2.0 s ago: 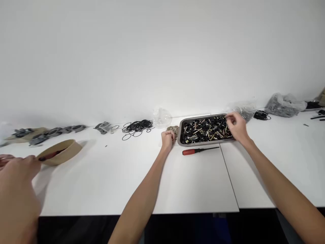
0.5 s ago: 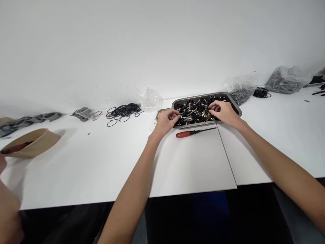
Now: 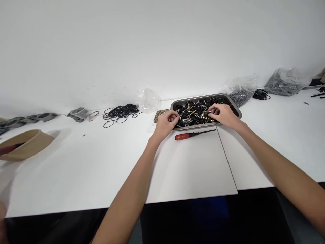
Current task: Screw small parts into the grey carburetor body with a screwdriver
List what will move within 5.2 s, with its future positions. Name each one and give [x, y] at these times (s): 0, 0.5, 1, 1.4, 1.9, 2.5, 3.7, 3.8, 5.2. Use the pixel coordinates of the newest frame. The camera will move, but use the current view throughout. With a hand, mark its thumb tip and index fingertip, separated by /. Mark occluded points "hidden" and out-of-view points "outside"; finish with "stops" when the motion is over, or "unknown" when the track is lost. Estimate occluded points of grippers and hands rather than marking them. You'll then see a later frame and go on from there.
long brass screw: hidden hidden hidden hidden hidden hidden [209, 107] [206, 108] [194, 113]
left hand: [179, 117]/[179, 118] [178, 115]/[179, 116] [194, 123]/[193, 124] stops
right hand: [209, 114]/[208, 113] [212, 111]/[208, 110] [194, 121]/[193, 119] [195, 125]/[193, 121] [196, 126]/[193, 122] [206, 113]/[204, 111] [210, 104]/[211, 100] [206, 107]/[208, 103] [198, 117]/[192, 111]

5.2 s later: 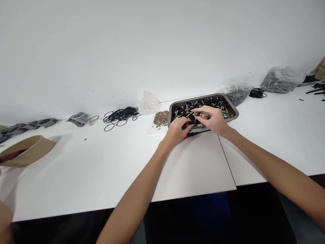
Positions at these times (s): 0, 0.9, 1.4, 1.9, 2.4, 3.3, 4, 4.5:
long brass screw: [192, 113] [193, 118] [192, 119] [191, 120] [201, 110] [201, 114] [197, 117] [195, 118]
left hand: [192, 124]/[191, 124] [189, 122]/[192, 124] [189, 122]/[192, 123] [189, 121]/[192, 119] [190, 122]/[194, 117] [193, 124]/[194, 124] stops
right hand: [196, 117]/[190, 112] [194, 120]/[191, 118] [193, 121]/[191, 118] [193, 120]/[190, 117] [197, 109]/[196, 105] [202, 114]/[201, 111] [197, 119]/[197, 117] [195, 117]/[194, 116]

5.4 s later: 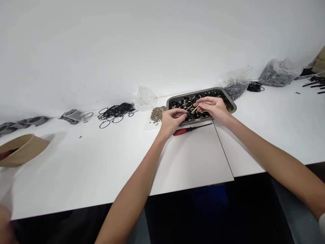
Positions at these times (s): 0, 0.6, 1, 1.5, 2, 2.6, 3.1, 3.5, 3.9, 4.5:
long brass screw: [196, 108] [191, 108] [191, 113] stops
right hand: [197, 104]/[197, 102] [192, 109]/[194, 108] [190, 111]/[196, 111] [189, 113]/[201, 115] [189, 113]/[203, 114] [194, 113]/[204, 116] [194, 112]/[204, 114] [193, 112]/[204, 114] [193, 113]/[204, 115] [194, 109]/[204, 114]

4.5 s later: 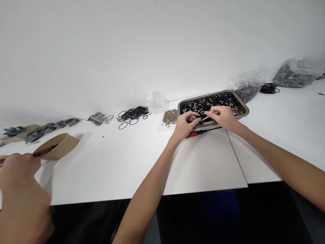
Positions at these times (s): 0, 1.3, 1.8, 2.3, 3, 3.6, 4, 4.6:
long brass screw: [204, 118] [203, 118] [203, 119] [204, 118] [207, 111] [203, 116] stops
right hand: [205, 112]/[216, 117] [202, 113]/[211, 117] [202, 114]/[216, 118] [204, 114]/[216, 118] [209, 106]/[213, 109] [204, 115]/[208, 116] [203, 115]/[212, 119] [202, 116]/[217, 120]

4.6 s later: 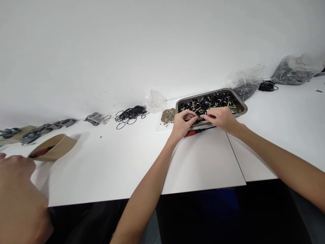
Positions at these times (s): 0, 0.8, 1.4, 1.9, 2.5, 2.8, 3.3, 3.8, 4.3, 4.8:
right hand: [200, 115]/[215, 119] [201, 115]/[216, 119] [203, 110]/[218, 115] [204, 109]/[211, 113] [206, 110]/[208, 112] [205, 112]/[204, 113] [204, 112]/[203, 113] [204, 111]/[203, 112] [204, 111]/[204, 113] [204, 115]/[204, 118]

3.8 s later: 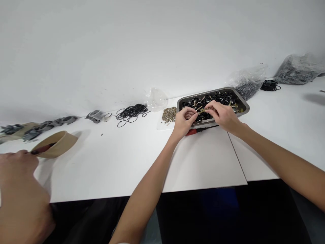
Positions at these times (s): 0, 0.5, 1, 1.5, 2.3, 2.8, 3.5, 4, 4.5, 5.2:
right hand: [206, 110]/[205, 111] [206, 110]/[206, 112] [205, 114]/[205, 117] [206, 111]/[206, 114] [203, 114]/[208, 115] [204, 112]/[206, 114] [205, 112]/[207, 116] [206, 112]/[206, 115] [203, 111]/[213, 118] [205, 111]/[209, 116]

